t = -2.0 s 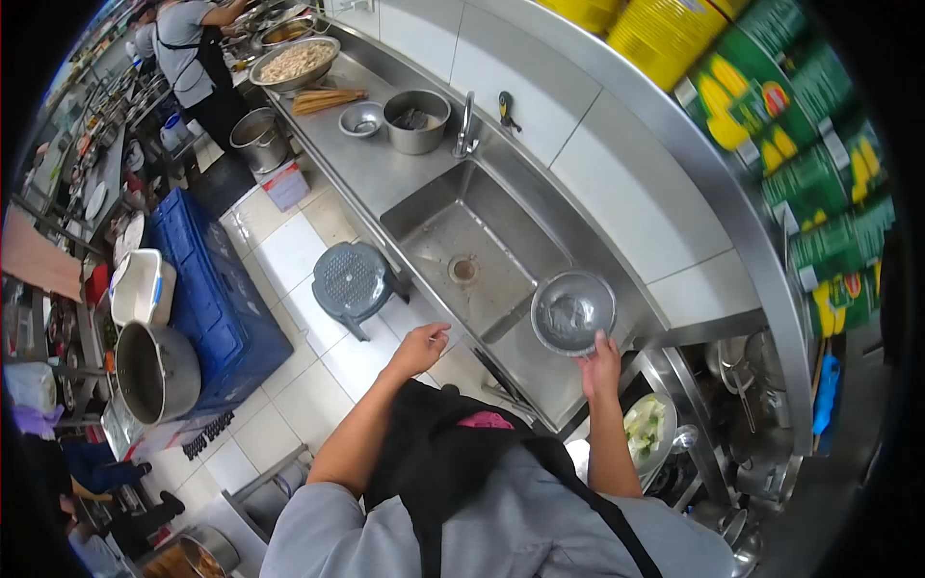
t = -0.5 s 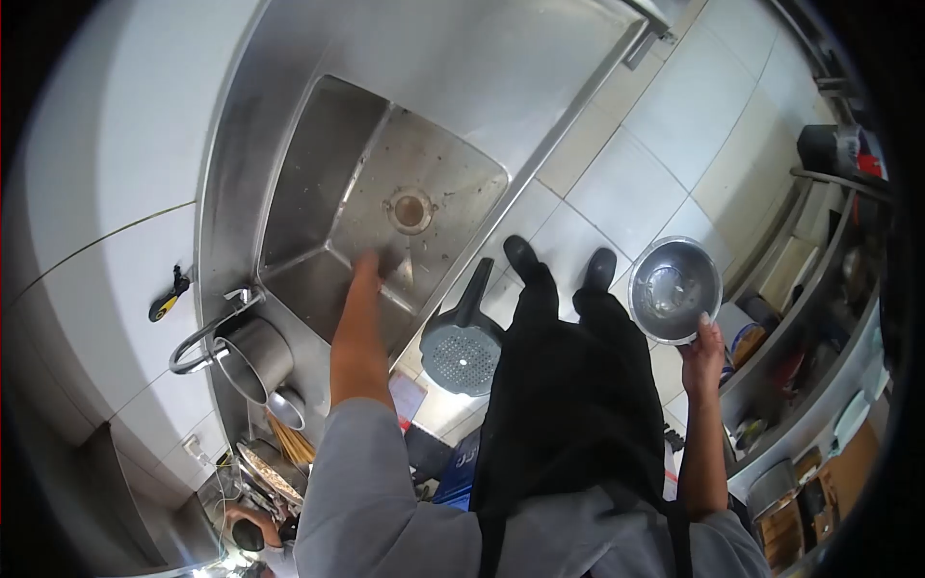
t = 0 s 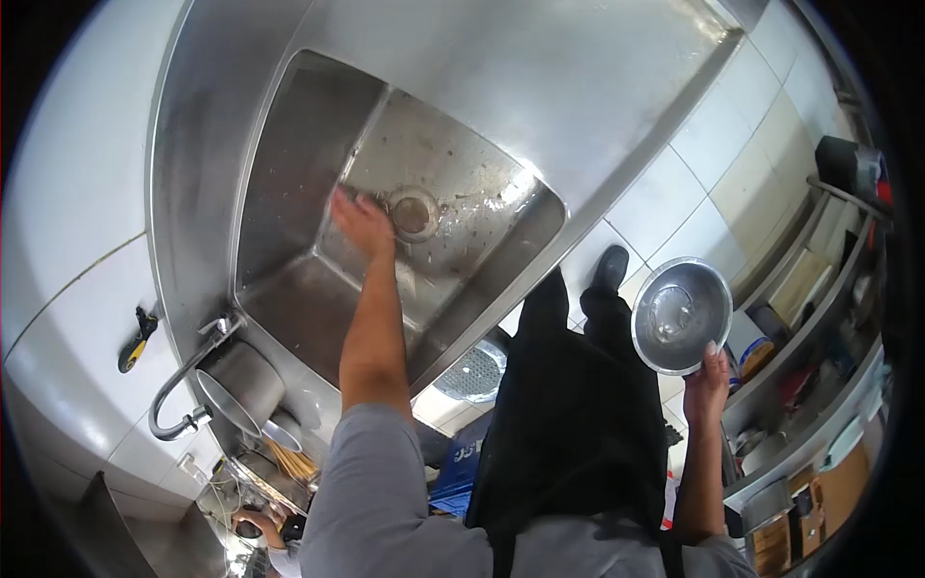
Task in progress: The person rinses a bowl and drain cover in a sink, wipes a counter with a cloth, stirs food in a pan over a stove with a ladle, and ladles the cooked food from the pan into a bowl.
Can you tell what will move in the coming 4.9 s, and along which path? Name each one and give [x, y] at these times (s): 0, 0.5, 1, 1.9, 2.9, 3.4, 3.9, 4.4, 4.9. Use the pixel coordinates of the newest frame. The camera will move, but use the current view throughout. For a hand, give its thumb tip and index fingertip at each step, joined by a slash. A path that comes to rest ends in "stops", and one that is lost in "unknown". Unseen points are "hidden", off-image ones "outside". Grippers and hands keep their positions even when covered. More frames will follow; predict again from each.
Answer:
stainless steel bowl: [681, 315] [676, 312] [668, 311] [671, 305] [674, 309] [668, 310] [681, 319] [680, 331] [703, 342]
round metal drain cover: [412, 214] [412, 214] [412, 214] [412, 214] [412, 214] [416, 214] [413, 211] [417, 223] [345, 284]
left hand: [361, 198]/[340, 190] [446, 167]/[448, 143] [486, 221]/[500, 196] [435, 283]/[431, 287] [432, 219]/[438, 207] [397, 211]/[392, 198] [396, 214]/[381, 194] [391, 236]/[390, 230] [317, 328]/[313, 316]
right hand: [713, 344]/[702, 334] [705, 344]/[698, 332] [701, 344]/[692, 334] [704, 342]/[696, 332] [707, 342]/[699, 331] [704, 342]/[695, 332] [714, 352]/[705, 342] [716, 364]/[706, 358] [741, 379]/[732, 359]

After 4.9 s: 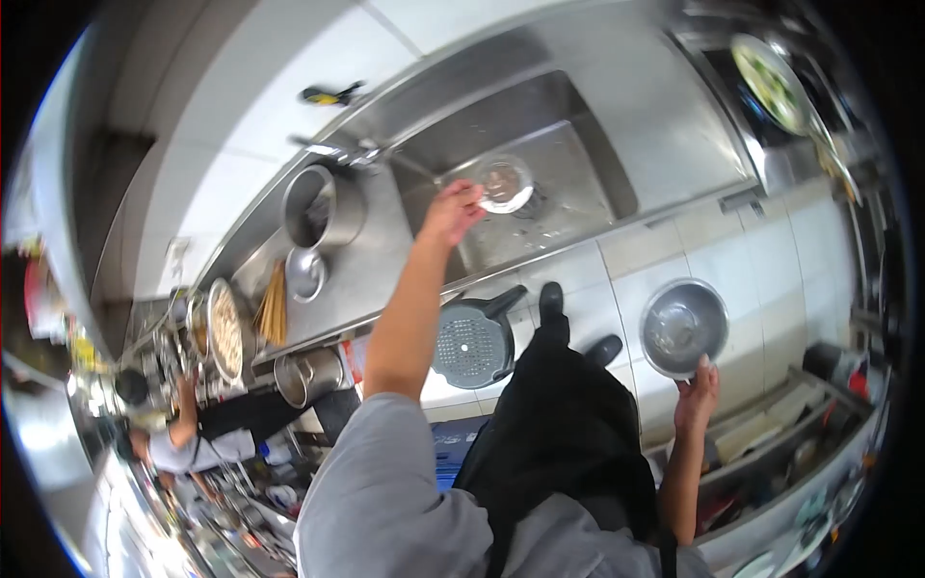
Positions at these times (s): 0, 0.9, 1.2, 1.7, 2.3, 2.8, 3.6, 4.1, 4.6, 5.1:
stainless steel bowl: [684, 328] [635, 313] [633, 312] [640, 314] [639, 313] [630, 312] [640, 312] [652, 317] stops
round metal drain cover: [503, 184] [265, 273] [292, 268] [280, 275] [275, 275] [259, 274] [397, 188] [447, 195] [498, 202] [524, 214]
left hand: [478, 187]/[473, 183] [262, 289]/[261, 292] [297, 279]/[293, 281] [284, 285]/[281, 290] [283, 286]/[280, 289] [265, 293]/[263, 298] [372, 199]/[367, 193] [434, 199]/[428, 194] [494, 220]/[493, 206] [522, 229]/[517, 202]
right hand: [705, 360]/[700, 352] [667, 332]/[659, 330] [665, 328]/[656, 328] [670, 331]/[662, 330] [669, 331]/[661, 331] [660, 330]/[653, 331] [668, 332]/[659, 331] [676, 340]/[666, 338] stops

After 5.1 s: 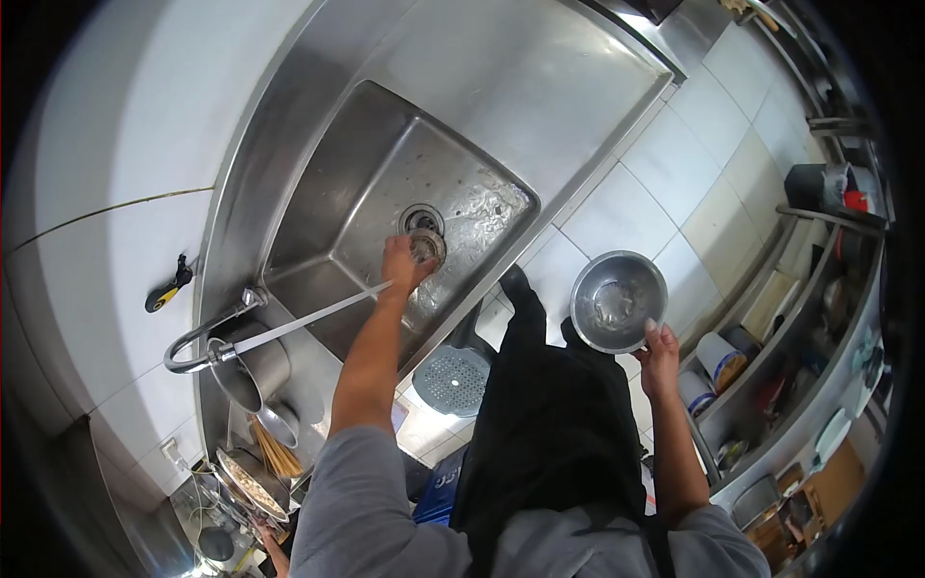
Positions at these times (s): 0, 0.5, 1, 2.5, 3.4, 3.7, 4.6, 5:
round metal drain cover: [425, 249] [404, 213] [411, 233] [433, 274] [441, 262] [433, 271] [401, 257] [392, 269]
left hand: [431, 264]/[411, 239] [396, 238]/[378, 224] [381, 248]/[378, 246] [370, 271]/[376, 258] [406, 286]/[404, 278] [387, 308]/[395, 292] [380, 249]/[380, 246] [358, 279]/[378, 267]
right hand: [652, 321]/[641, 319] [657, 312]/[646, 311] [661, 305]/[649, 301] [657, 313]/[646, 310] stops

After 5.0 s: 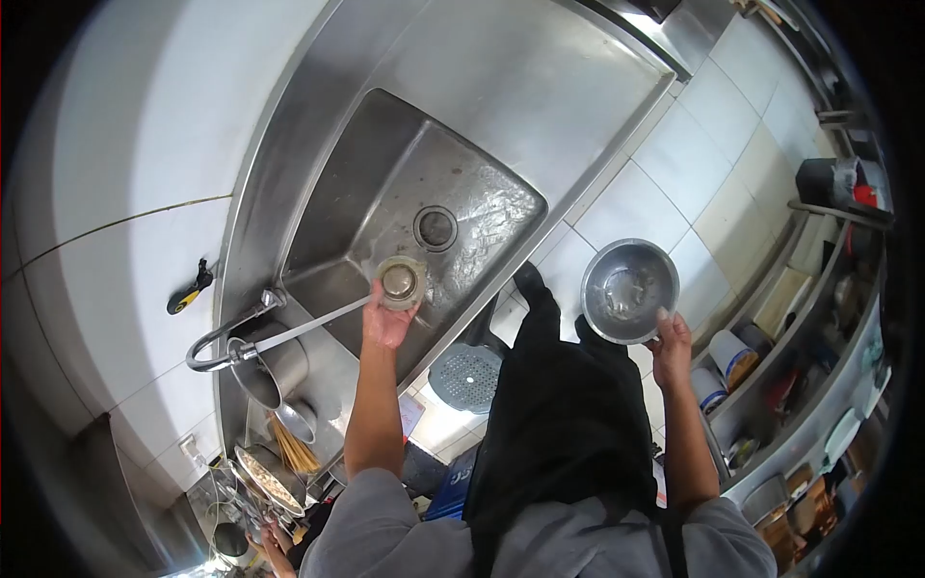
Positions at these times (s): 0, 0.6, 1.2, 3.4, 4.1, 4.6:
stainless steel bowl: [630, 290] [629, 293] [627, 289] [621, 270] [631, 271] [631, 268]
round metal drain cover: [399, 282] [429, 242] [363, 253] stops
left hand: [374, 279]/[393, 268] [409, 247]/[413, 244] [371, 247]/[365, 247] [316, 287]/[305, 280] [366, 273]/[375, 273] [415, 236]/[421, 243]
right hand: [664, 310]/[653, 309] [662, 311]/[651, 308] [661, 308]/[651, 304] [657, 288]/[646, 285] [666, 289]/[655, 286] [665, 287]/[655, 285]

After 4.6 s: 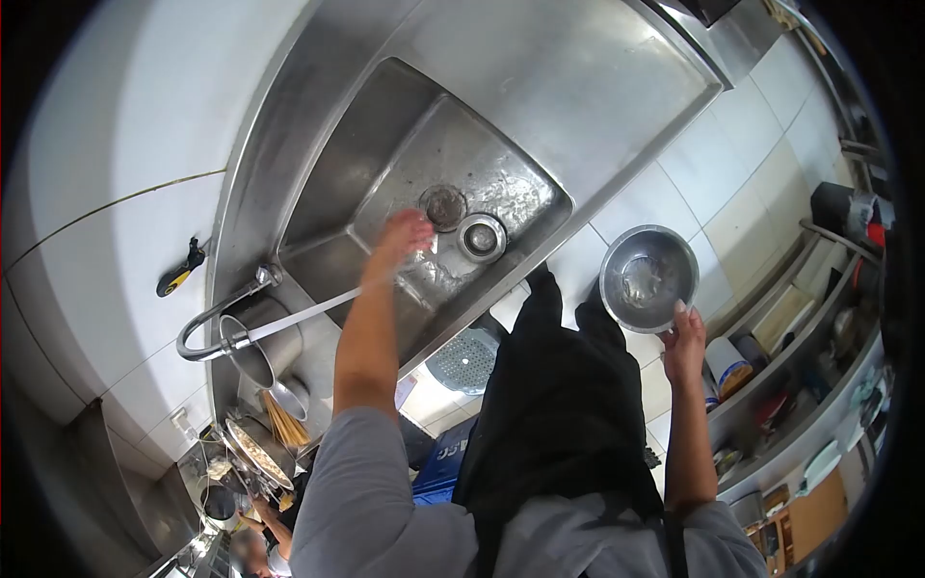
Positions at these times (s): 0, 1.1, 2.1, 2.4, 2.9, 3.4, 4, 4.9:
stainless steel bowl: [649, 277] [644, 284] [637, 281] [636, 280] [640, 281] [647, 280] [646, 279] [683, 231]
left hand: [423, 215]/[429, 223] [459, 218]/[454, 208] [465, 216]/[455, 210] [464, 213]/[454, 214] [439, 212]/[425, 192] [470, 246]/[468, 224] [429, 237]/[416, 220] [280, 263]/[279, 256]
right hand: [681, 303]/[670, 298] [673, 305]/[663, 302] [669, 302]/[659, 297] [667, 301]/[657, 296] [671, 300]/[660, 296] [678, 299]/[668, 296] [682, 303]/[671, 297] [751, 352]/[744, 339]

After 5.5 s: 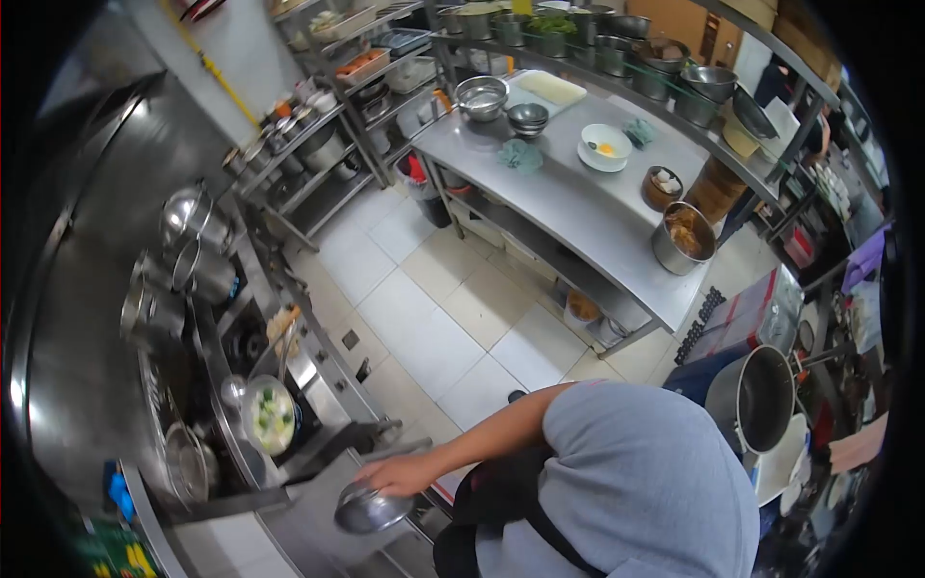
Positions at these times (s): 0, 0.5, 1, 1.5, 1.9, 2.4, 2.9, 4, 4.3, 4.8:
stainless steel bowl: [373, 504] [487, 218] [526, 112] [523, 107] [523, 107] [523, 107] [523, 107] [523, 107] [523, 107] hidden
green cloth: [520, 156] [520, 156] [520, 156] [520, 156] [520, 156] [538, 174] [536, 163] [545, 181] hidden hidden
left hand: [405, 495]/[410, 495] [408, 402]/[412, 407] [378, 330]/[381, 337] [408, 220]/[409, 220] [509, 153]/[517, 146] [534, 180]/[528, 179] [527, 179]/[525, 179] [569, 263]/[585, 254] [687, 301]/[699, 308] [826, 284]/[828, 278]
right hand: [384, 493]/[384, 488] [508, 211]/[503, 216] [521, 109]/[518, 119] [559, 325]/[561, 334] [569, 295]/[567, 304] [605, 343]/[601, 351] [563, 343]/[560, 348] [597, 467]/[591, 467] [615, 462]/[610, 460] [655, 511]/[651, 508]

